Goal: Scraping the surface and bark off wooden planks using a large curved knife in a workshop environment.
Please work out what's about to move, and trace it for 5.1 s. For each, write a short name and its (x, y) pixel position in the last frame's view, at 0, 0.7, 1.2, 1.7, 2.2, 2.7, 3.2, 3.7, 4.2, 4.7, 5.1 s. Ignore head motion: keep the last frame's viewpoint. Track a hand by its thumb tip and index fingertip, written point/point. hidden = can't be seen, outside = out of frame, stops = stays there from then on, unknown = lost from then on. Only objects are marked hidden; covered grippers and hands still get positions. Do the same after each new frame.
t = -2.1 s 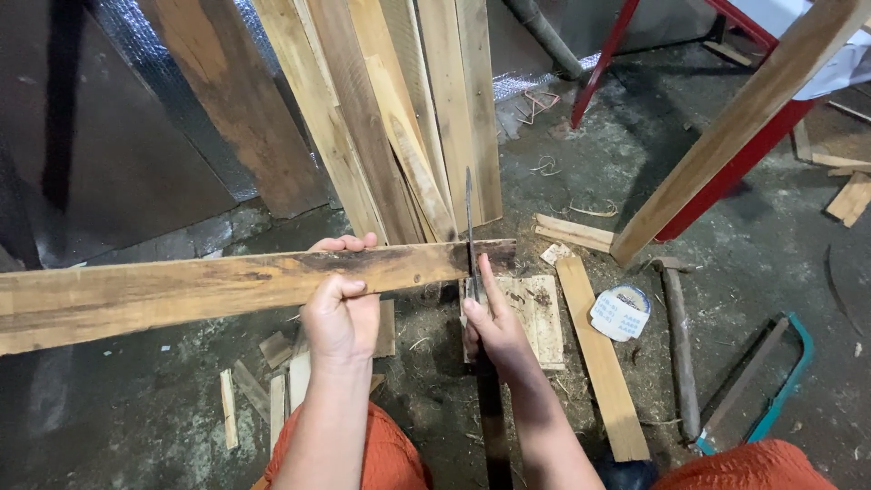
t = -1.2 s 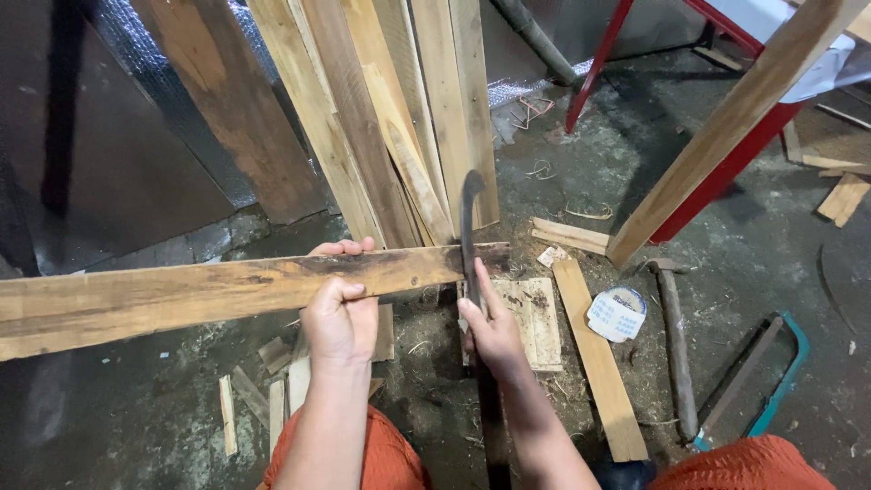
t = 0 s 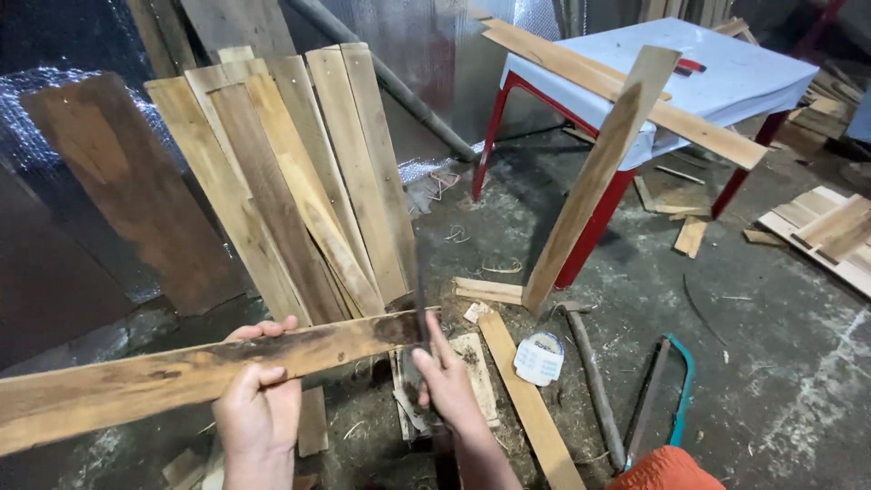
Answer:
long wooden plank with dark bark patches: (201, 373) (132, 399) (121, 403) (109, 411) (110, 420) (111, 418) (118, 432) (107, 427) (134, 428) (131, 436) (135, 430)
large curved knife: (425, 340) (412, 339) (431, 333) (424, 339) (378, 361) (374, 363) (412, 354) (434, 350) (374, 370) (388, 364) (400, 357)
left hand: (278, 378)/(257, 336) (241, 382)/(212, 346) (248, 383)/(221, 348) (248, 392)/(228, 351) (265, 392)/(251, 352) (259, 393)/(250, 350) (270, 413)/(247, 374) (245, 413)/(222, 371) (284, 399)/(279, 365) (266, 411)/(258, 370) (262, 416)/(253, 372)
right hand: (415, 356)/(431, 310) (414, 353)/(446, 315) (431, 344)/(461, 322) (422, 355)/(448, 331) (387, 388)/(380, 364) (383, 387)/(380, 357) (414, 359)/(405, 383) (434, 358)/(417, 378) (380, 395)/(371, 390) (393, 379)/(391, 403) (412, 370)/(401, 388)

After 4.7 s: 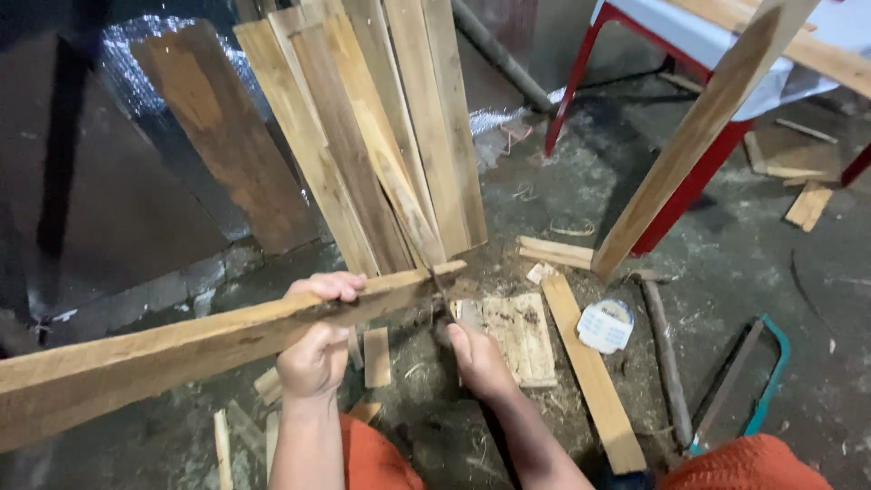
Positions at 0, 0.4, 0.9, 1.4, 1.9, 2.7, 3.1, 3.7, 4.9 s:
long wooden plank with dark bark patches: (234, 340) (238, 335) (221, 329) (234, 339) (239, 329) (233, 319) (224, 312) (221, 332) (239, 325)
large curved knife: (449, 312) (460, 308) (450, 311) (458, 303) (478, 311) (490, 300) (426, 318) (423, 325) (486, 306)
left hand: (342, 336)/(337, 299) (339, 340)/(333, 300) (325, 335)/(302, 300) (339, 338)/(316, 304) (323, 337)/(311, 303) (305, 331)/(279, 289) (300, 294)/(275, 283) (288, 312)/(256, 304) (273, 293)/(276, 303)
right hand: (453, 326)/(450, 349) (471, 321)/(459, 337) (457, 326)/(452, 332) (462, 317)/(453, 321) (480, 321)/(470, 350) (488, 309)/(473, 329) (418, 352)/(426, 343) (426, 349)/(424, 355) (476, 315)/(479, 324)

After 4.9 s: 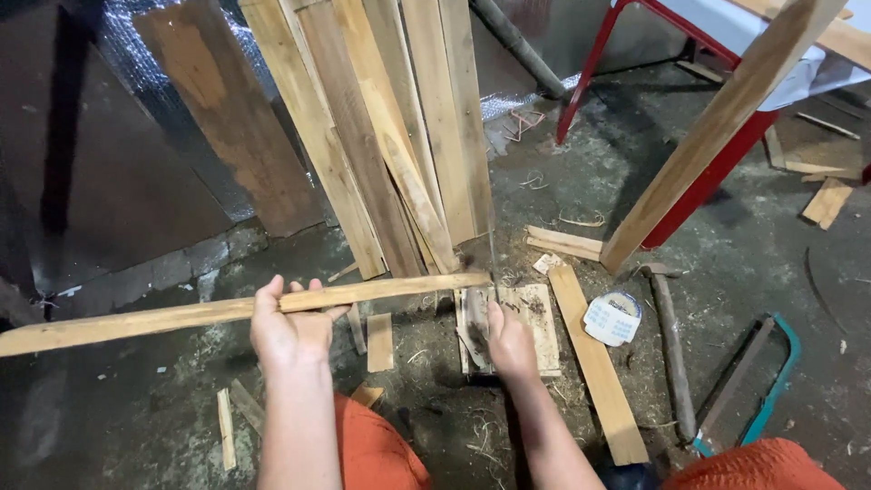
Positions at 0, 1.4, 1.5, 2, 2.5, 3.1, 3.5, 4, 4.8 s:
long wooden plank with dark bark patches: (245, 309) (258, 312) (264, 311) (251, 308) (223, 324) (220, 318) (223, 319) (222, 322) (225, 316)
large curved knife: (495, 294) (499, 287) (479, 292) (505, 285) (492, 291) (448, 306) (445, 312) (456, 307) (504, 297)
left hand: (278, 277)/(282, 288) (278, 284)/(280, 295) (281, 283)/(284, 293) (254, 291)/(260, 280) (225, 311)/(240, 298) (248, 310)/(257, 291) (269, 311)/(279, 296) (268, 313)/(274, 296) (250, 309)/(263, 291)
right hand: (486, 303)/(487, 311) (501, 302)/(476, 312) (478, 317)/(456, 320) (496, 306)/(474, 308) (488, 309)/(491, 317) (439, 333)/(443, 334) (445, 332)/(442, 344) (459, 322)/(460, 332) (502, 305)/(485, 330)

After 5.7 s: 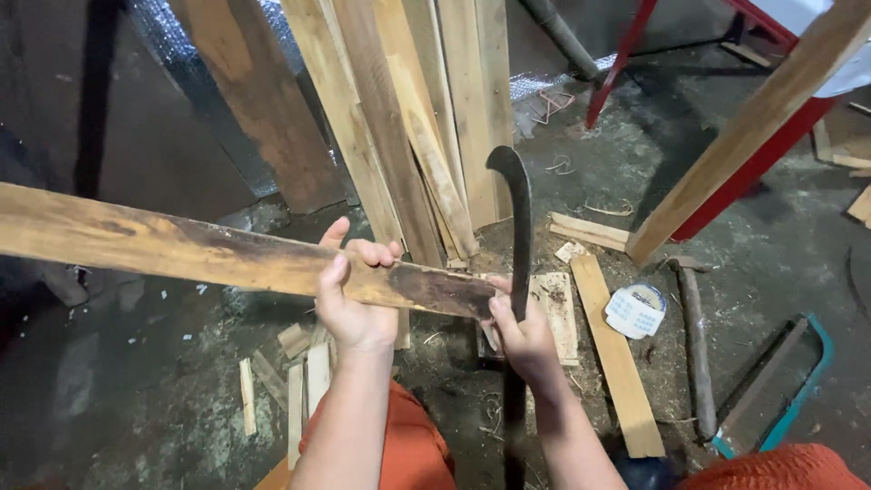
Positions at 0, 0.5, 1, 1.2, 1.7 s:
long wooden plank with dark bark patches: (218, 253) (215, 241) (217, 232) (218, 236) (221, 226)
large curved knife: (520, 283) (509, 293) (504, 293) (530, 279) (448, 308)
left hand: (342, 259)/(341, 223) (343, 252)/(345, 223) (348, 247)/(350, 224) (337, 245)/(343, 221) (264, 223)/(303, 202)
right hand: (492, 300)/(486, 285) (476, 313)/(476, 298) (484, 310)/(483, 310) (501, 299)/(495, 300) (460, 331)/(468, 276)

